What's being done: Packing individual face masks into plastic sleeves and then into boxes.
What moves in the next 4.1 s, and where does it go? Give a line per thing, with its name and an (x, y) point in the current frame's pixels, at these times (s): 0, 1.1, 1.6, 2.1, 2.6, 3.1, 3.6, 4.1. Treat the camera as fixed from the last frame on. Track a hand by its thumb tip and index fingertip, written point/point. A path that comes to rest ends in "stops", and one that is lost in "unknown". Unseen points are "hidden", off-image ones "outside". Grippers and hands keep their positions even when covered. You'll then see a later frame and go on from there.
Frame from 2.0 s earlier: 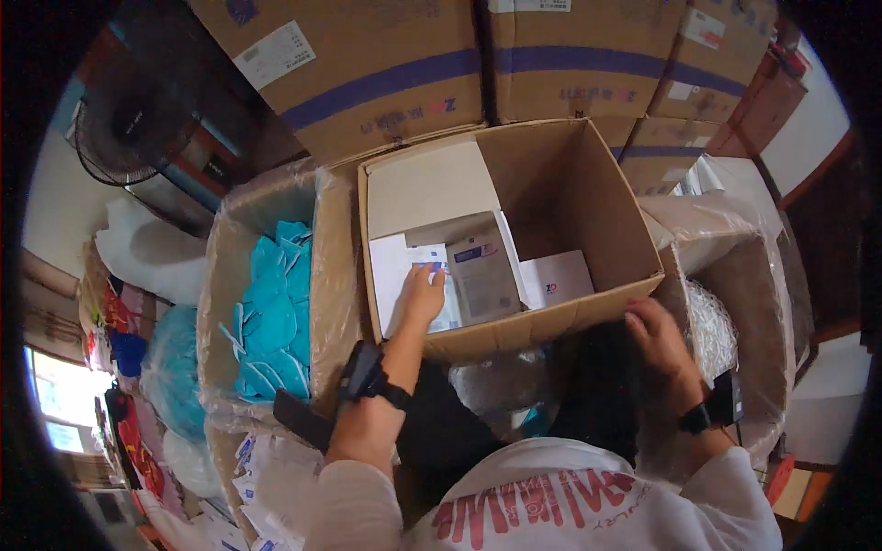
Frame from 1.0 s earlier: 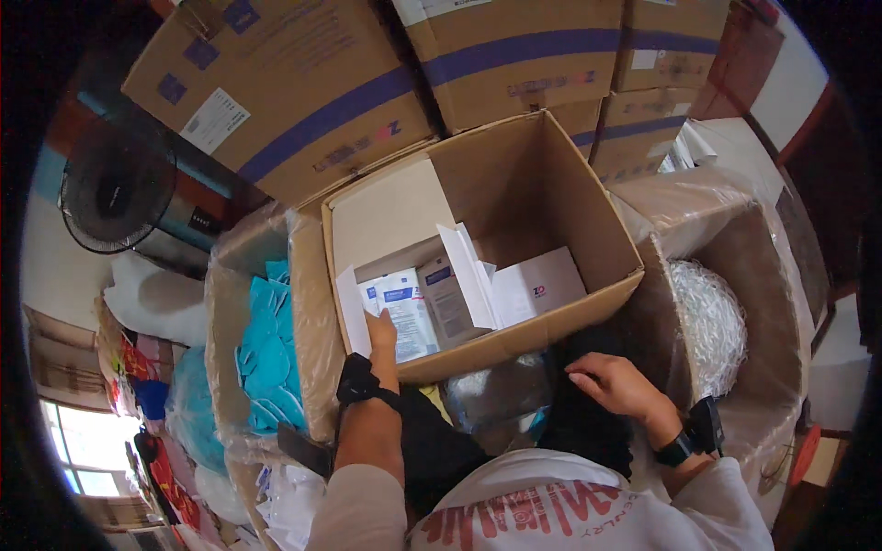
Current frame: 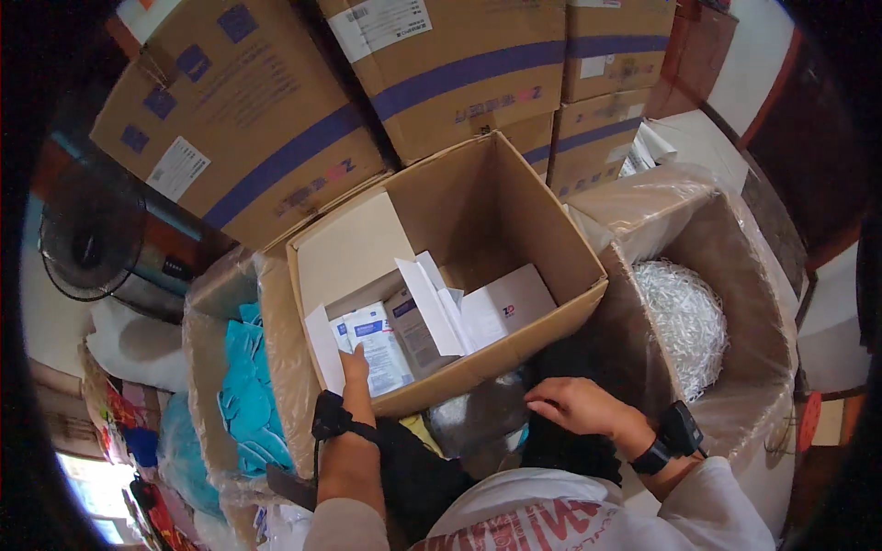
white plastic mask sleeves with blue labels: (375, 347) (378, 344) (383, 333) (376, 333) (360, 333) (425, 428) (419, 488) (428, 522)
left hand: (362, 343)/(331, 342) (362, 343)/(350, 329) (393, 335)/(374, 309) (399, 342)/(375, 312) (333, 339)/(337, 328) (386, 427)/(382, 402) (412, 467)/(413, 453) (427, 483)/(424, 483)
right hand: (536, 408)/(532, 400) (518, 424)/(516, 415) (519, 432)/(516, 423) (531, 435)/(528, 426) (508, 386)/(504, 363) (447, 408)/(444, 389) (446, 460)/(433, 423) (443, 492)/(461, 470)

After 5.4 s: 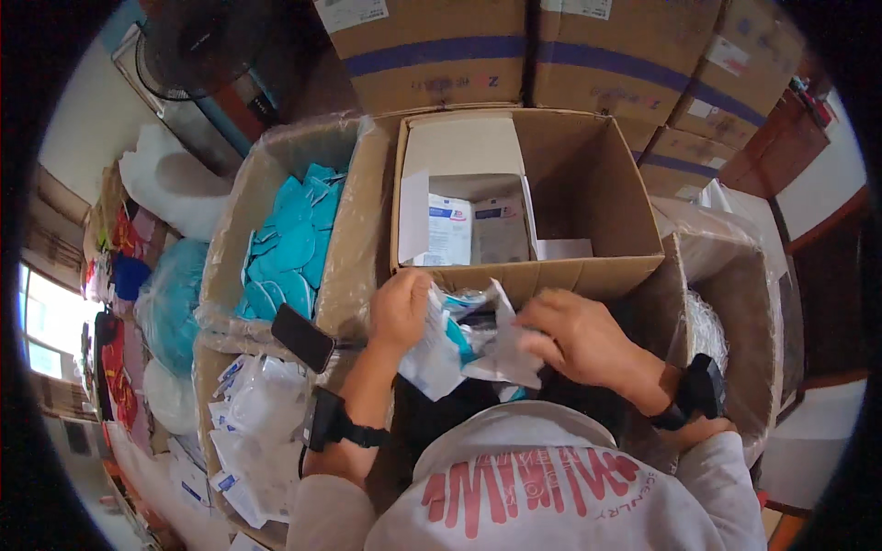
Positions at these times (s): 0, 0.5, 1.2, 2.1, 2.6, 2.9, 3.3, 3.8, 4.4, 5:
white plastic mask sleeves with blue labels: (466, 344) (450, 340) (455, 356) (254, 435) hidden hidden hidden hidden hidden hidden
bunch of teal face masks: (460, 328) (477, 268) (523, 368) (645, 212) (583, 234) (525, 288) (461, 285) (489, 288) (467, 304) (403, 288)
left hand: (423, 277)/(424, 280) (399, 284)/(406, 288) (452, 313)/(451, 308) (223, 432)/(216, 430) (277, 461)/(277, 459) (414, 357)/(411, 316) (431, 269)/(437, 258) (442, 298)/(449, 271) (444, 325)/(446, 276) (362, 310)/(367, 272)
right hand: (521, 344)/(531, 327) (534, 261)/(532, 262) (480, 333)/(478, 313) (655, 219)/(640, 214) (614, 234)/(596, 237) (560, 267)/(551, 275) (645, 255)/(622, 252) (531, 279)/(516, 275) (517, 313)/(519, 277) (507, 378)/(499, 358)

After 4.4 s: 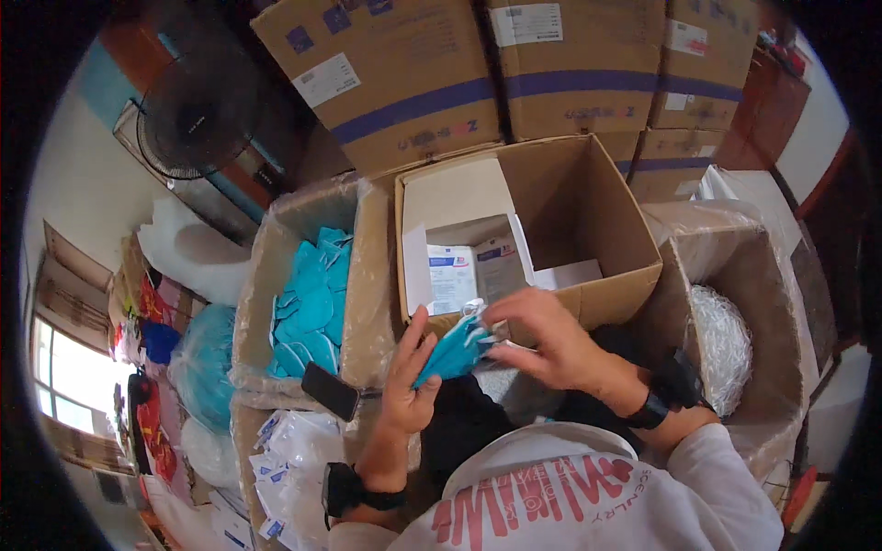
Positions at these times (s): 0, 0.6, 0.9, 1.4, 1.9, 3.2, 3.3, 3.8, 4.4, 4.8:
bunch of teal face masks: (453, 351) (402, 342) (433, 368) (450, 350) (379, 362) hidden hidden (447, 361) (400, 314) (367, 305)
left hand: (438, 371)/(433, 329) (369, 365)/(370, 332) (403, 376)/(415, 342) (450, 327)/(443, 301) (371, 302)/(372, 303) (531, 471)/(537, 467) (531, 477)/(534, 474) (406, 291)/(421, 313) (341, 241)/(364, 252) (308, 238)/(329, 249)
right hand: (498, 353)/(495, 321) (505, 410)/(498, 393) (502, 359)/(488, 300) (460, 372)/(472, 359) (530, 346)/(535, 370) (573, 464)/(571, 460) (604, 469)/(598, 466) (568, 283)/(568, 306) (485, 358)/(474, 391) (486, 390)/(471, 411)

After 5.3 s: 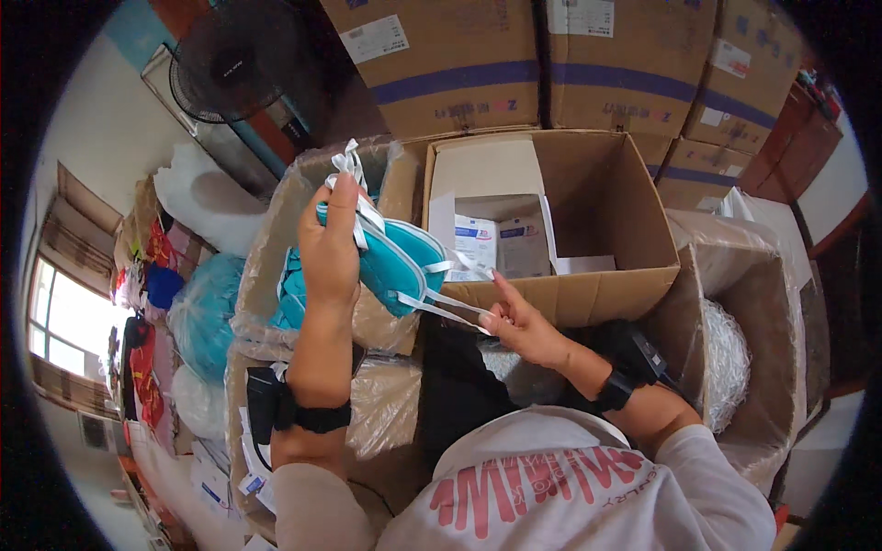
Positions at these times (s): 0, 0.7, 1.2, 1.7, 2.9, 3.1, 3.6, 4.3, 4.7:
bunch of teal face masks: (395, 263) (348, 250) (472, 400) (479, 436) (459, 374) (465, 354) (456, 347) (390, 285) (443, 284)
white elastic mask straps: hidden hidden hidden hidden hidden hidden hidden (507, 370) (493, 358)
left hand: (338, 174)/(364, 192) (301, 182)/(316, 193) (493, 364)/(493, 361) (501, 434)/(495, 428) (489, 320)/(484, 323) (468, 292)/(460, 292) (474, 280)/(464, 291) (334, 223)/(361, 250) (387, 221)/(417, 245)
right hand: (484, 322)/(492, 273) (487, 325)/(489, 355) (490, 340)/(490, 345) (526, 435)/(525, 427) (527, 320)/(518, 307) (526, 319)/(512, 316) (484, 360)/(475, 343) (484, 280)/(474, 302) (470, 315)/(457, 317)

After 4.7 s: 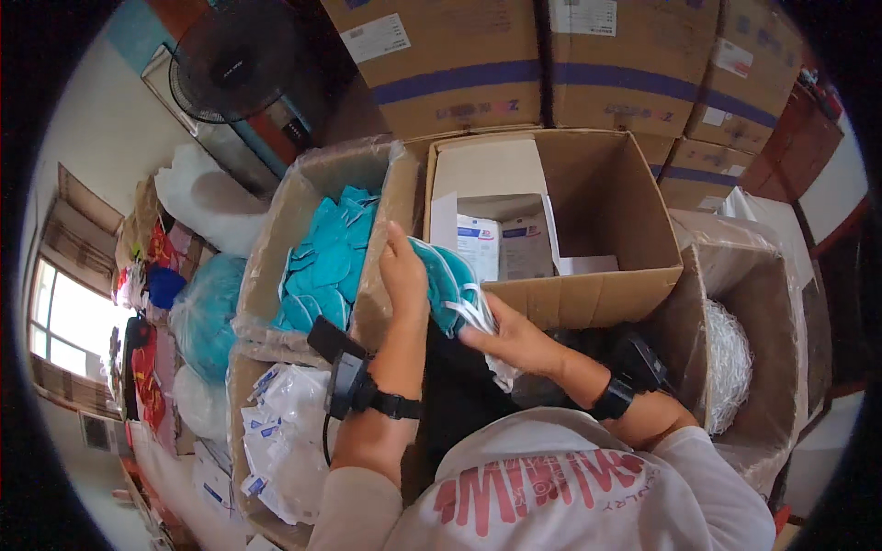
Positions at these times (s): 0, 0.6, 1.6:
bunch of teal face masks: (445, 287) (419, 249) hidden
white elastic mask straps: (496, 361) (405, 456) hidden
left hand: (388, 222)/(419, 246) (372, 215)/(387, 226) (490, 256)/(469, 247)
right hand: (473, 317)/(459, 319) (408, 418)/(400, 410) (623, 307)/(624, 298)

